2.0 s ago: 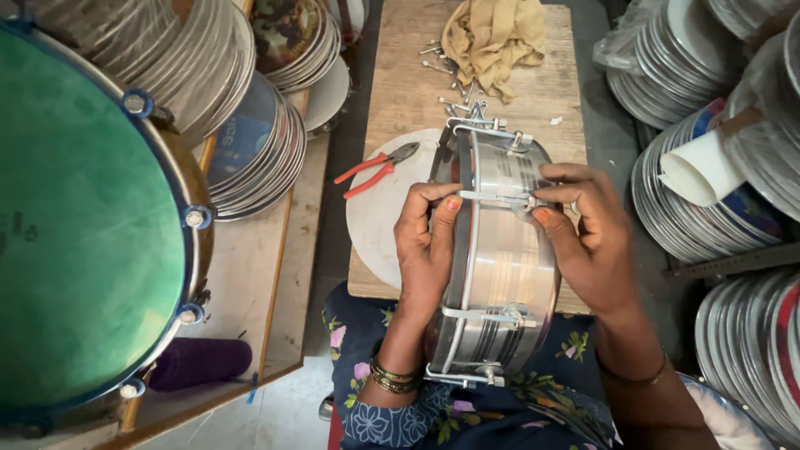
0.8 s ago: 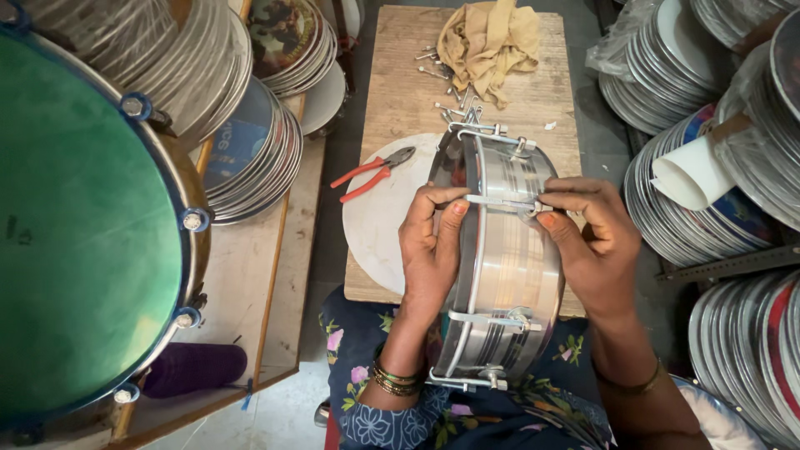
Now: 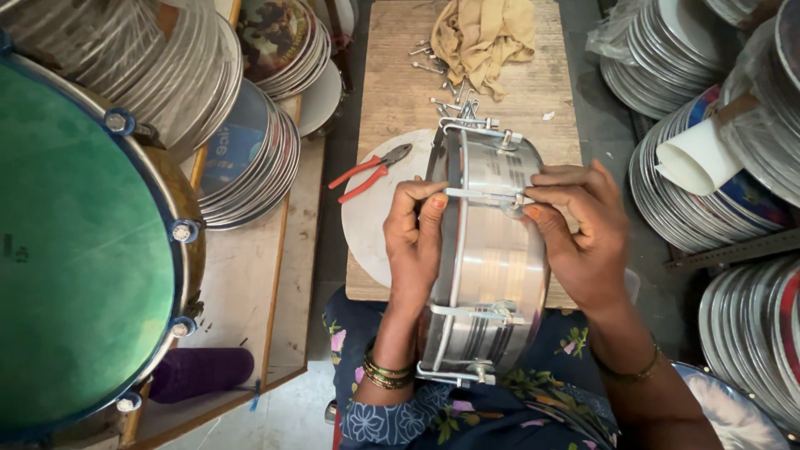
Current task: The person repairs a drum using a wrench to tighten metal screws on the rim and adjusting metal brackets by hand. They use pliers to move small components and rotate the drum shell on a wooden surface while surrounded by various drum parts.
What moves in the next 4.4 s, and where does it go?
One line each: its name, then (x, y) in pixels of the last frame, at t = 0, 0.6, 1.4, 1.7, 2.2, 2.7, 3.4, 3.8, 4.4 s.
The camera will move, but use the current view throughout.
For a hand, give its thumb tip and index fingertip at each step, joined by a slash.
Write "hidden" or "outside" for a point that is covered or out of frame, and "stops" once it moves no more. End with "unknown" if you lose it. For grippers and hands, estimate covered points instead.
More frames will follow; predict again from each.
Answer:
left hand: (442, 195)/(443, 192) (437, 193)/(437, 190) (439, 195)/(440, 191) (443, 199)/(441, 186) (482, 249)/(439, 192) (492, 264)/(448, 199) (479, 310)/(426, 252) (480, 316)/(427, 258) (485, 323)/(432, 262)
right hand: (526, 206)/(530, 197) (522, 199)/(523, 190) (527, 202)/(532, 189) (525, 203)/(532, 188) (528, 212)/(534, 195) (537, 227)/(544, 210) (536, 249)/(533, 242) (537, 249)/(533, 246) (528, 271)/(536, 251)

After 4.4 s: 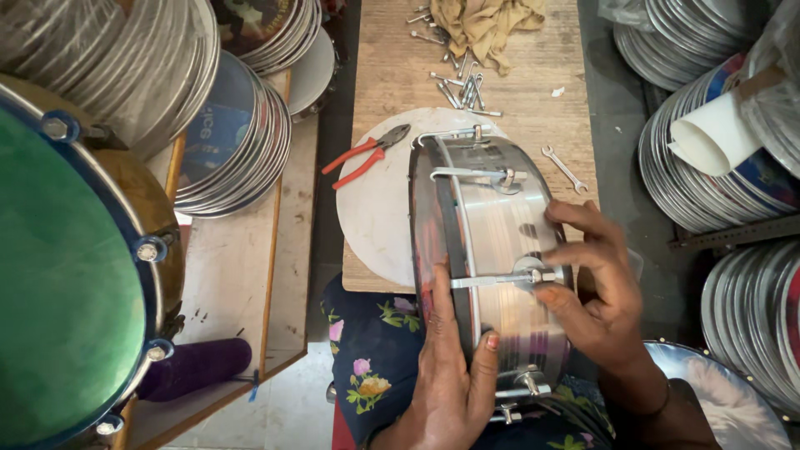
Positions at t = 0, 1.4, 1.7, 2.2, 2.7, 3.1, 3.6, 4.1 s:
silver metal snare drum: (491, 273) (489, 274) (488, 273) (493, 279) (492, 294) stops
left hand: (487, 339)/(430, 273) (485, 336)/(432, 272) (485, 335)/(433, 268) (484, 340)/(431, 277) (451, 226)/(413, 169) (484, 275)/(432, 201) (469, 273)/(418, 199) (479, 278)/(429, 197)
right hand: (537, 287)/(546, 263) (532, 284)/(543, 258) (534, 276)/(540, 259) (533, 286)/(538, 266) (520, 303)/(525, 283) (537, 310)/(536, 286) (514, 202)/(511, 184) (521, 207)/(519, 192)

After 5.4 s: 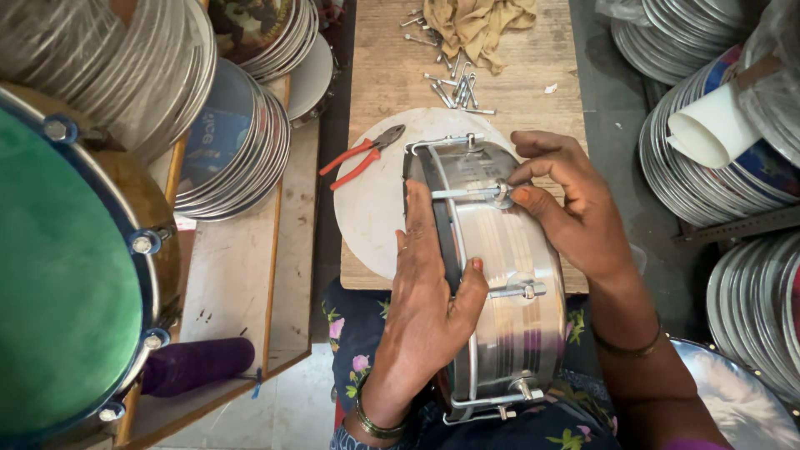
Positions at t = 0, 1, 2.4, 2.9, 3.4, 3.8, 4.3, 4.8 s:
silver metal snare drum: (488, 275) (487, 270) (484, 258) (486, 266) (485, 270) (484, 267) (484, 268) (485, 258)
left hand: (473, 266)/(408, 188) (481, 269)/(421, 192) (474, 262)/(418, 189) (470, 262)/(414, 191) (478, 272)/(433, 190) (477, 272)/(436, 190) (474, 264)/(436, 184) (458, 190)/(414, 126)
right hand: (512, 194)/(514, 180) (516, 186)/(517, 181) (536, 296)/(537, 282) (553, 221)/(549, 198) (522, 184)/(512, 178) (513, 194)/(508, 184) (507, 191)/(507, 179) (600, 231)/(584, 210)

